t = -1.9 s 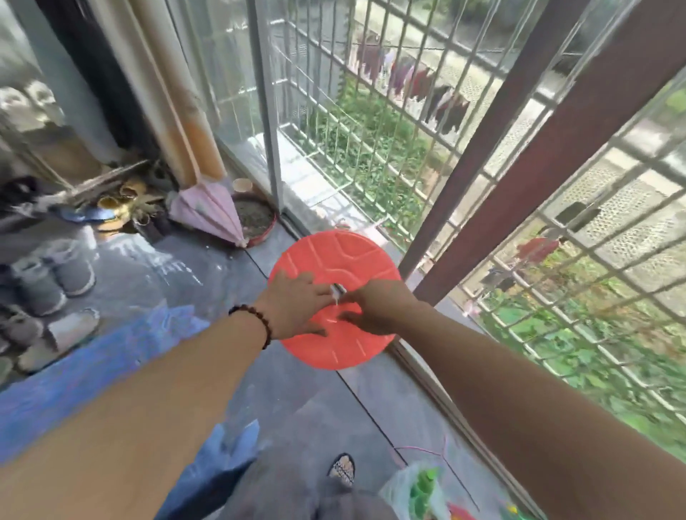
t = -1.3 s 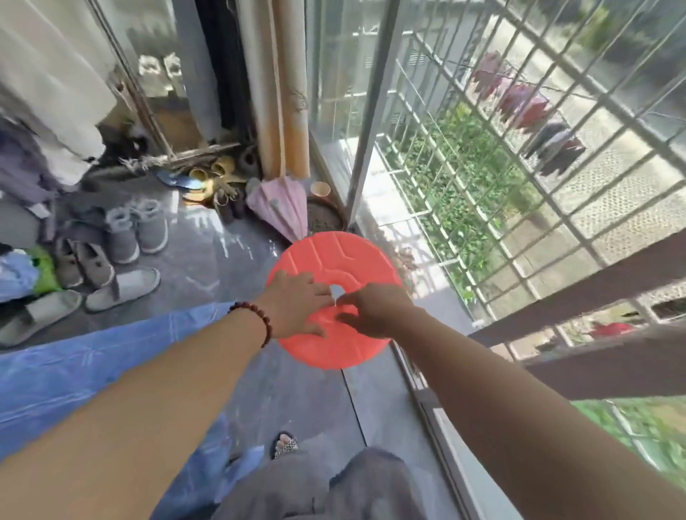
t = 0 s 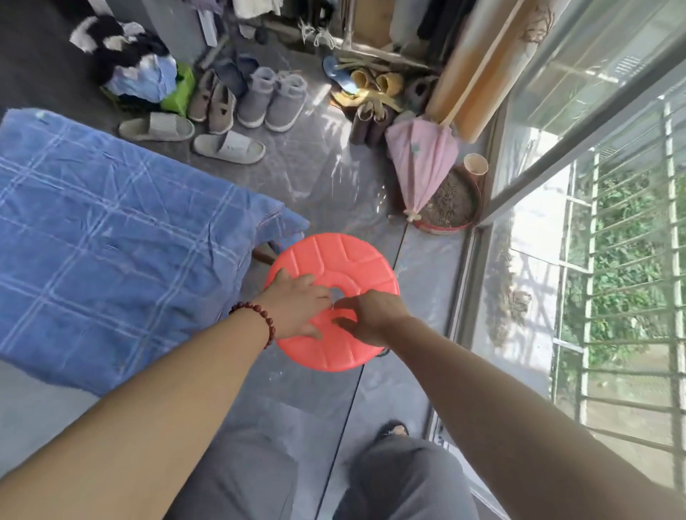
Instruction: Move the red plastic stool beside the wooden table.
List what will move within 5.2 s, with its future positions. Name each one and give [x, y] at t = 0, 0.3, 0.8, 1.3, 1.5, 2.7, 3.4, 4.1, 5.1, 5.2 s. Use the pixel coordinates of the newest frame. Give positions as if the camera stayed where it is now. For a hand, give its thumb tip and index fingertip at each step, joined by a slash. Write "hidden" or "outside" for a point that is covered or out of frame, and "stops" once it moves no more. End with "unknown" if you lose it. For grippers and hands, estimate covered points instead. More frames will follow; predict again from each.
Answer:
red plastic stool: [333, 299] [320, 307] [314, 315] [311, 318] [311, 320] [321, 325] [322, 326] [322, 328] stops
left hand: [327, 332]/[332, 298] [315, 336]/[316, 312] [310, 336]/[309, 318] [307, 323]/[307, 313] [305, 319]/[300, 302] [317, 327]/[304, 295] [323, 326]/[312, 295] [320, 319]/[313, 289] [230, 303]/[238, 252] [194, 301]/[203, 245]
right hand: [335, 317]/[331, 302] [321, 322]/[318, 310] [315, 328]/[309, 316] [307, 321]/[312, 317] [311, 316]/[313, 304] [317, 330]/[333, 295] [319, 328]/[338, 294] [320, 317]/[324, 298] [274, 317]/[271, 267] [246, 326]/[244, 264]

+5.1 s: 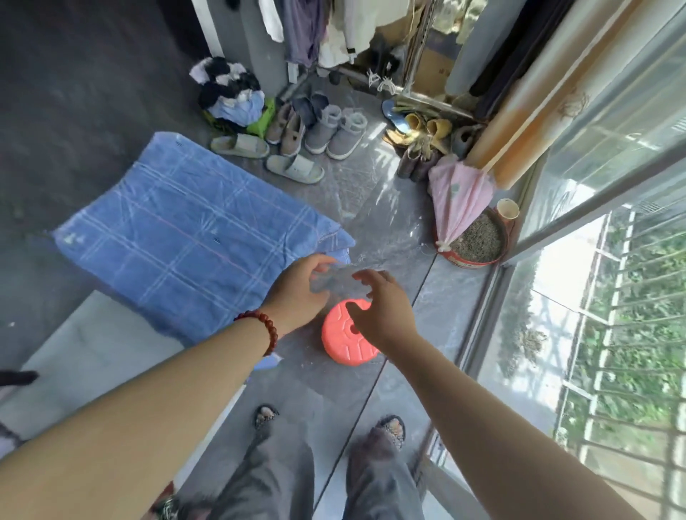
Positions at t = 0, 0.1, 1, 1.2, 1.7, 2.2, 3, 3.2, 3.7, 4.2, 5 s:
left hand: [326, 292]/[333, 263] [313, 288]/[322, 257] [123, 312]/[103, 276] [7, 327]/outside outside outside outside outside outside outside outside
right hand: [351, 305]/[351, 275] [342, 305]/[343, 271] [137, 316]/[131, 283] [34, 329]/[33, 296] outside outside outside outside outside outside outside

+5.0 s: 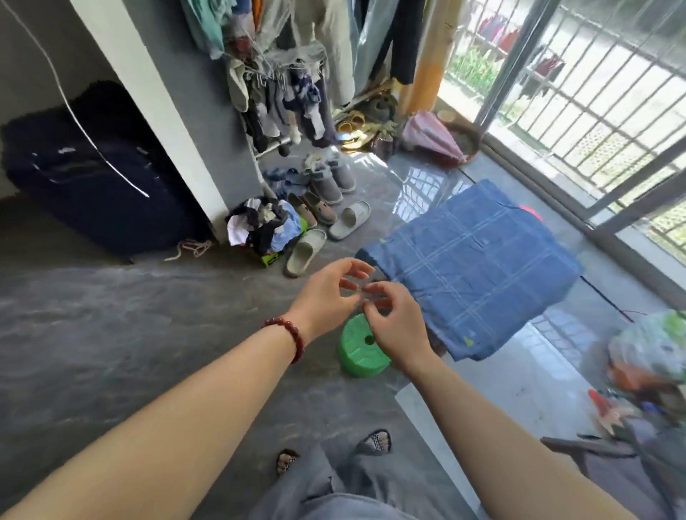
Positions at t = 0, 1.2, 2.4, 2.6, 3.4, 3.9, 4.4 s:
left hand: [366, 294]/[373, 270] [365, 266]/[384, 264] [359, 337]/[373, 332] [356, 344]/[371, 340] [345, 342]/[369, 341] [336, 349]/[360, 348] [337, 358]/[360, 355]
right hand: [365, 302]/[362, 290] [377, 276]/[379, 271] [366, 339]/[370, 335] [363, 345]/[370, 341] [349, 358]/[366, 343] [339, 368]/[355, 353] [340, 374]/[357, 357]

